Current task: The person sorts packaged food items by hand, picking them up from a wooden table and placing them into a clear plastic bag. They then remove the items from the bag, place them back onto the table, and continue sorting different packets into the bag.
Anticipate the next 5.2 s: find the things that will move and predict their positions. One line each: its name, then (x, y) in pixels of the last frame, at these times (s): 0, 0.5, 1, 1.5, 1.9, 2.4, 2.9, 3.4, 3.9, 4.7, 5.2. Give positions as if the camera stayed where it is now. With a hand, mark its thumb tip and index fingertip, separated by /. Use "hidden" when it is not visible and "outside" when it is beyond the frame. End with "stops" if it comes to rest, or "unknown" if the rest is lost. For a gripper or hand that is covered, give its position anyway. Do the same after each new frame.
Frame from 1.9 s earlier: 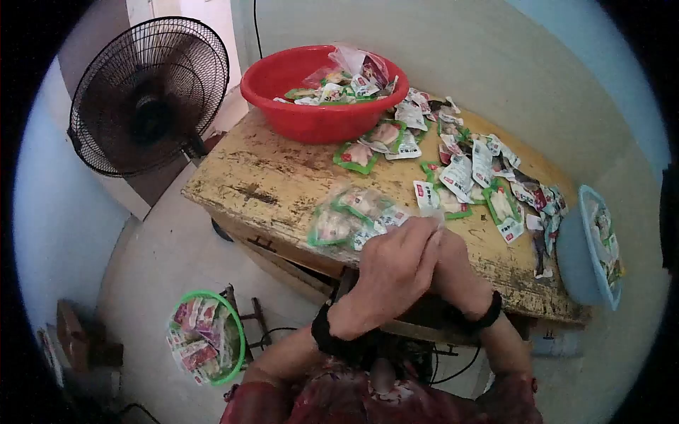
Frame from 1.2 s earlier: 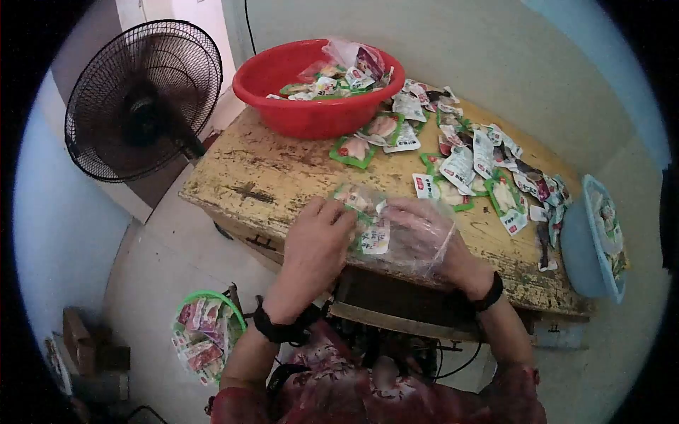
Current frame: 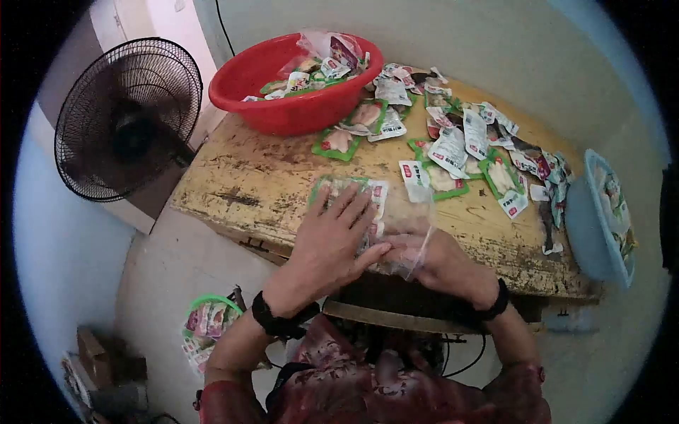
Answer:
clear plastic zip bag: (373, 220) (392, 231) (406, 223) (436, 232) (436, 232) (436, 232) (436, 232) (436, 232) (411, 230) (380, 235) (363, 222)
green-edged packet of pale food: (363, 117) (363, 117) (363, 117) (368, 117) (353, 129) (460, 221) (477, 232) (474, 261) (482, 257) (380, 208) (372, 204)
left hand: (380, 244)/(373, 206) (366, 216)/(341, 151) (384, 229)/(366, 176) (370, 173)/(370, 144) (379, 124)/(370, 115) (482, 236)/(510, 222) (502, 249)/(526, 237) (483, 319)/(502, 309) (436, 259)/(436, 241) (446, 247)/(448, 238) (425, 239)/(422, 228)
right hand: (405, 262)/(379, 253) (450, 265)/(444, 254) (456, 272)/(454, 252) (455, 278)/(452, 257) (459, 275)/(457, 261) (503, 253)/(497, 233) (521, 282)/(526, 251) (504, 274)/(498, 261) (510, 265)/(507, 254) (417, 216)/(407, 197) (411, 233)/(413, 178)

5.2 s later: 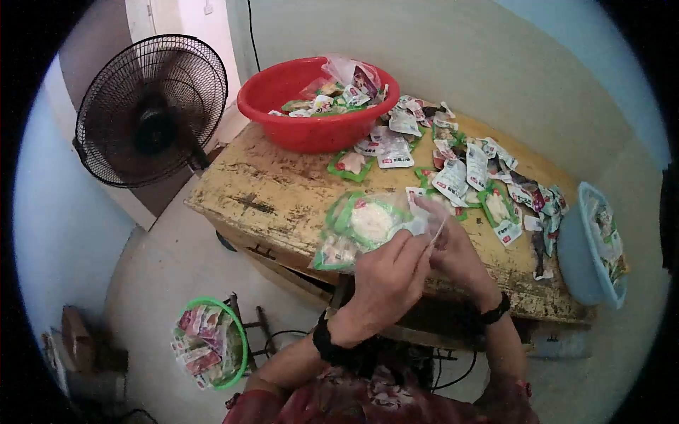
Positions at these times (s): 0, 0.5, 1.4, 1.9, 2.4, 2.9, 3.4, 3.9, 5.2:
clear plastic zip bag: (377, 231) (381, 231) (395, 228) (398, 227) (394, 226) (387, 226) (400, 229) stops
green-edged packet of pale food: (380, 222) (370, 215) (373, 208) stops
red and white snack packet: (443, 152) (443, 152) (443, 152) (443, 152) (448, 156) (455, 163) (466, 174) (437, 279) (445, 254)
left hand: (426, 253)/(425, 243) (440, 267)/(441, 246) (364, 253)/(378, 229) (366, 254)/(381, 232) (362, 257)/(376, 235) (361, 258)/(372, 236) (365, 243)/(377, 220) (413, 266)/(393, 225) (435, 264)/(435, 256)
right hand: (414, 248)/(418, 201) (404, 227)/(403, 218) (427, 238)/(421, 232) (470, 188)/(468, 181) (436, 172)/(450, 173) (449, 148)/(453, 146) (514, 195)/(502, 191) (485, 298)/(479, 284) (470, 260)/(460, 245)

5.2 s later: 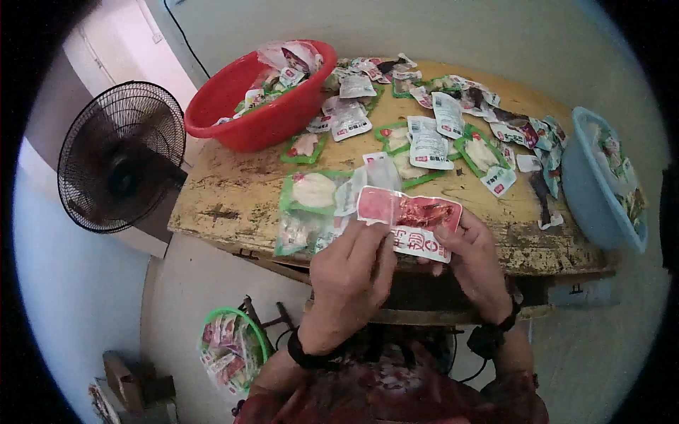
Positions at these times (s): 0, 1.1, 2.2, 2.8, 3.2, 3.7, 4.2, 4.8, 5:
clear plastic zip bag: (334, 210) (344, 219) (290, 148) (312, 173) (334, 189) (327, 196) (349, 234) (349, 248) (342, 232)
green-edged packet of pale food: (323, 192) (336, 195) (266, 175) (292, 184) (303, 195) hidden hidden hidden hidden
red and white snack packet: (410, 224) (338, 237) (326, 163) (340, 173) (353, 181) (349, 182) (378, 239) (381, 258) (375, 246)
left hand: (389, 241)/(385, 232) (323, 213)/(319, 149) (296, 188)/(274, 168) (315, 216)/(305, 191) (323, 214)/(313, 187) (327, 214)/(313, 184) (334, 234)/(317, 206) (331, 248)/(313, 222) (324, 234)/(309, 207)
right hand: (440, 226)/(429, 209) (362, 243)/(378, 216) (335, 202)/(347, 140) (365, 201)/(363, 142) (356, 206)/(369, 131) (353, 202)/(335, 190) (384, 223)/(374, 206) (384, 255)/(367, 225) (382, 234)/(365, 214)

